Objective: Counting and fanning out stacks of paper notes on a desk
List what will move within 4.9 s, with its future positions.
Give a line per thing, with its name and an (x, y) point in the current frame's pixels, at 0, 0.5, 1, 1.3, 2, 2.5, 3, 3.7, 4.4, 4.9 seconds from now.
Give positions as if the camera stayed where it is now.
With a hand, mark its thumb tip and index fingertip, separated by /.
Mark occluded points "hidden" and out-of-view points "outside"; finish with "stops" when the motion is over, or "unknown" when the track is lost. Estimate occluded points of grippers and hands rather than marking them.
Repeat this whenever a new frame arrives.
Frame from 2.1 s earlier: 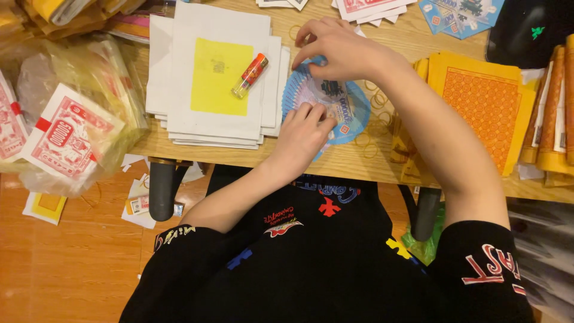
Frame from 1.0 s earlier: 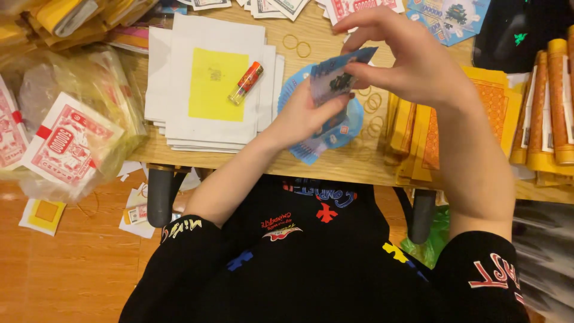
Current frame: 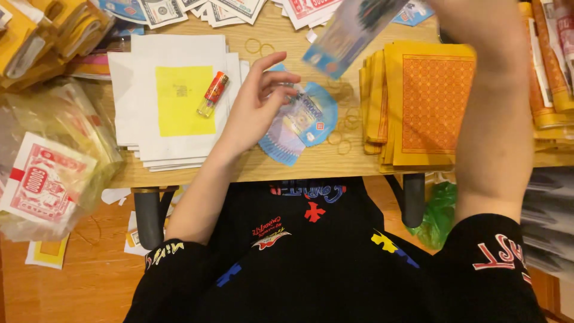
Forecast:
large fan of blue paper notes: (298, 117) (298, 117) (292, 104) (286, 106) (331, 65) (343, 64) (343, 65) (339, 68) (344, 66) (356, 71)
small batch of blue paper notes: (369, 23) outside outside hidden hidden hidden hidden hidden hidden hidden
left hand: (282, 90)/(286, 57) (286, 103)/(293, 79) (297, 130)/(298, 123) (297, 135)/(294, 131) (286, 116)/(284, 126) (275, 83)/(288, 100) (269, 80)/(282, 84) (265, 78)/(285, 71) (273, 78)/(280, 79) (315, 112)/(313, 91)

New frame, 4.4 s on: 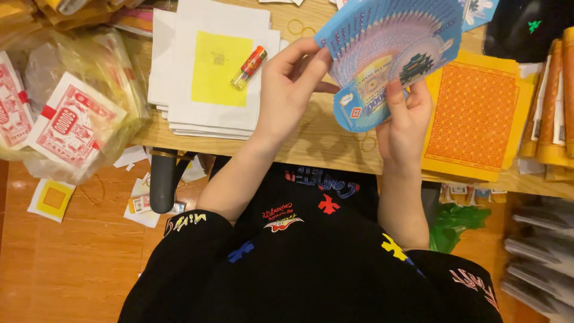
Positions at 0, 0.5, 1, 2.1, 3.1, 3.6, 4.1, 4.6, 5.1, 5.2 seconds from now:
large fan of blue paper notes: (390, 58) (400, 66) (379, 148) (327, 43) (372, 57) (370, 58) (368, 63) stops
small batch of blue paper notes: hidden (348, 26) (366, 95) (451, 9) hidden hidden hidden hidden hidden hidden
left hand: (326, 53)/(331, 56) (357, 97)/(359, 75) (353, 142)/(364, 137) (317, 62)/(311, 56) (302, 49)/(300, 47) (296, 45)/(309, 68) (302, 55)/(290, 76) (303, 54)/(313, 44) (307, 53)/(303, 63) (305, 51)/(301, 59)
right hand: (393, 81)/(398, 57) (393, 84)/(410, 68) (383, 114)/(366, 51) outside (368, 80)/(372, 67) (366, 83)/(367, 67) (361, 88)/(363, 74) (362, 85)/(357, 65) stops

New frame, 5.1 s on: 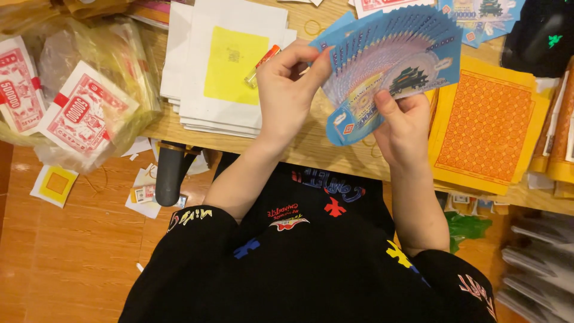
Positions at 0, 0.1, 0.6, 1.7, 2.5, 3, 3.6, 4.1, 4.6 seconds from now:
large fan of blue paper notes: (388, 69) (390, 68) (390, 66) (375, 137) (364, 109) (319, 43) (377, 58) (405, 64) (402, 68)
small batch of blue paper notes: hidden hidden hidden (362, 83) (409, 90) (447, 59) (497, 20) stops
left hand: (331, 55)/(326, 65) (329, 53)/(324, 61) (327, 59)/(335, 51) (351, 124)/(362, 117) (345, 107)/(360, 99) (311, 58)/(308, 43) (355, 75)/(352, 64) (341, 56)/(348, 63) (338, 58)/(322, 47)
right hand: (380, 94)/(380, 72) (380, 94)/(380, 70) (380, 93)/(380, 71) (528, 102)/(431, 64) (434, 86)/(437, 80) unknown

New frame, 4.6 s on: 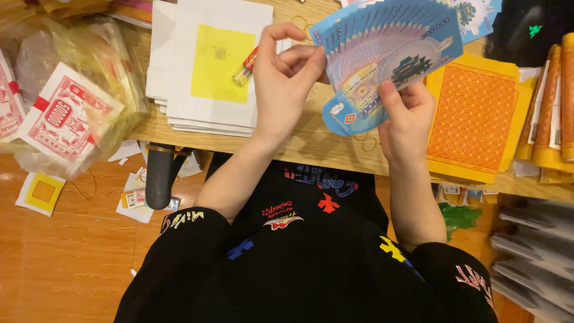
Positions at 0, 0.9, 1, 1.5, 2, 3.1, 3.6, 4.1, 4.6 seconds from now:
large fan of blue paper notes: (387, 61) (383, 65) (382, 66) (369, 70) (361, 102) (323, 45) (358, 33) (400, 62) (394, 67)
small batch of blue paper notes: hidden hidden hidden (343, 25) (350, 48) (461, 0) (468, 4) stops
left hand: (324, 52)/(308, 42) (316, 55)/(326, 45) (322, 54)/(331, 43) (334, 62)/(310, 25) (347, 109)/(351, 97) (315, 64)/(315, 51) (345, 53)/(344, 45) (340, 50)/(355, 50) (335, 44)/(351, 53)
right hand: (384, 84)/(385, 78) (381, 89)/(383, 77) (380, 90)/(381, 78) (366, 92)/(373, 81) (440, 90)/(404, 78) outside (396, 48)/(386, 38) (383, 88)/(386, 75) (380, 96)/(383, 81)

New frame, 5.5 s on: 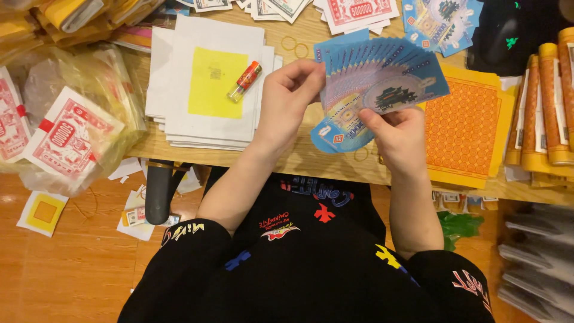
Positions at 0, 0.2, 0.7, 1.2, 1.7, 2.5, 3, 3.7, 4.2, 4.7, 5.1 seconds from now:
large fan of blue paper notes: (375, 88) (376, 88) (376, 90) (377, 106) (367, 147) (309, 77) (333, 56) (376, 90) (369, 96) stops
small batch of blue paper notes: hidden hidden (340, 47) (348, 67) (357, 95) (447, 24) stops
left hand: (323, 68)/(328, 73) (324, 69)/(314, 56) (329, 72)/(329, 82) (358, 125)/(358, 100) (357, 140)/(362, 134) (297, 86)/(300, 76) (326, 73)/(318, 69) (332, 73)/(338, 73) (330, 73)/(339, 73) (327, 71)/(327, 56) (327, 75)/(337, 74)
right hand: (362, 111)/(367, 100) (363, 111)/(367, 99) (361, 113)/(364, 101) (356, 119)/(362, 105) (359, 105)/(358, 49) (500, 6)/outside (396, 55)/(392, 38) (364, 105)/(369, 96) (357, 112)/(363, 104) (355, 117)/(359, 108) (352, 116)/(356, 106)

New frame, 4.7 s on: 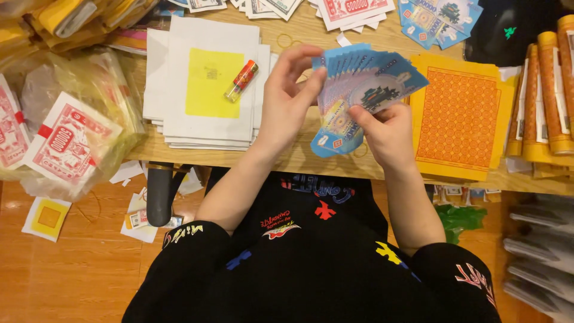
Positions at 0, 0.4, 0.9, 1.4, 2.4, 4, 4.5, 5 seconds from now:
large fan of blue paper notes: (363, 94) (363, 94) (364, 98) (372, 88) (355, 108) (319, 56) (351, 82) (354, 91)
small batch of blue paper notes: hidden hidden (332, 59) (318, 61) (329, 65) (440, 16) stops
left hand: (322, 70)/(322, 54) (323, 74)/(333, 73) (324, 74)/(323, 81) (328, 74)/(316, 54) (349, 109)/(345, 93) (312, 63)/(305, 58) (309, 71)/(316, 75) (311, 74)/(308, 58)
right hand: (353, 115)/(357, 105) (350, 114)/(354, 104) (346, 105)/(351, 99) (357, 101)/(360, 94) (377, 136)/(376, 87) (434, 28)/outside (346, 91)/(348, 89) (349, 100)/(354, 103)

